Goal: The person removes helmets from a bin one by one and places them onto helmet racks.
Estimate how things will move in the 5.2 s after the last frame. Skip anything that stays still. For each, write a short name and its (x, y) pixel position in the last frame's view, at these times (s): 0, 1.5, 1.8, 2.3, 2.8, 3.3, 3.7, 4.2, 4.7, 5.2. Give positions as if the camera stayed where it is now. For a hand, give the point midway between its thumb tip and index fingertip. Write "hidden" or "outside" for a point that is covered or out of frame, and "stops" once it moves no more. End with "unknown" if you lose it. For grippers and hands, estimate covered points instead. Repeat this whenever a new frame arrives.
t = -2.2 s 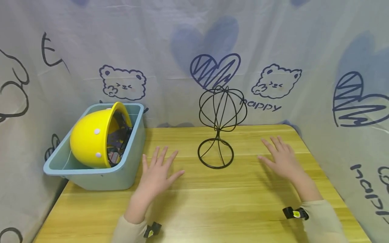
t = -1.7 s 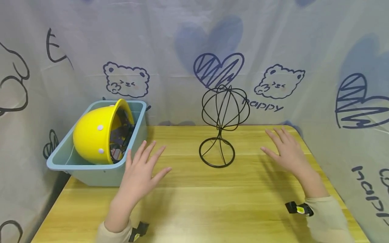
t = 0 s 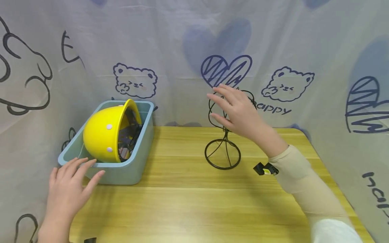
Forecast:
yellow hard hat: (111, 133) (111, 133) (111, 133) (111, 133) (110, 135) (108, 136) (111, 136) (117, 135) (116, 135) (121, 136)
right hand: (208, 106) (165, 114) (153, 118) (137, 114) (123, 120) (120, 130) (132, 127) (140, 131) (142, 129) (145, 129)

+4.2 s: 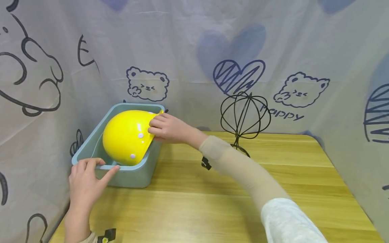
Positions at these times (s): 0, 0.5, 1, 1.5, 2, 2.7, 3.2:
yellow hard hat: (129, 137) (128, 137) (133, 138) (132, 136) (124, 128) (137, 126) (136, 116)
left hand: (114, 164) (115, 164) (118, 163) (121, 166) (121, 164) (122, 163) (126, 162)
right hand: (151, 134) (153, 132) (156, 131) (152, 128) (148, 118) (168, 119) (171, 109)

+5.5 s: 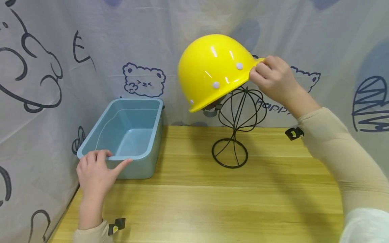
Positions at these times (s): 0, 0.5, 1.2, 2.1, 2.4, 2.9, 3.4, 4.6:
yellow hard hat: (216, 72) (230, 74) (238, 95) (240, 99) (240, 100) (241, 99) (242, 102) (242, 104)
right hand: (250, 72) (265, 86) (270, 110) (264, 137) (260, 133) (257, 133) (256, 136) (258, 139)

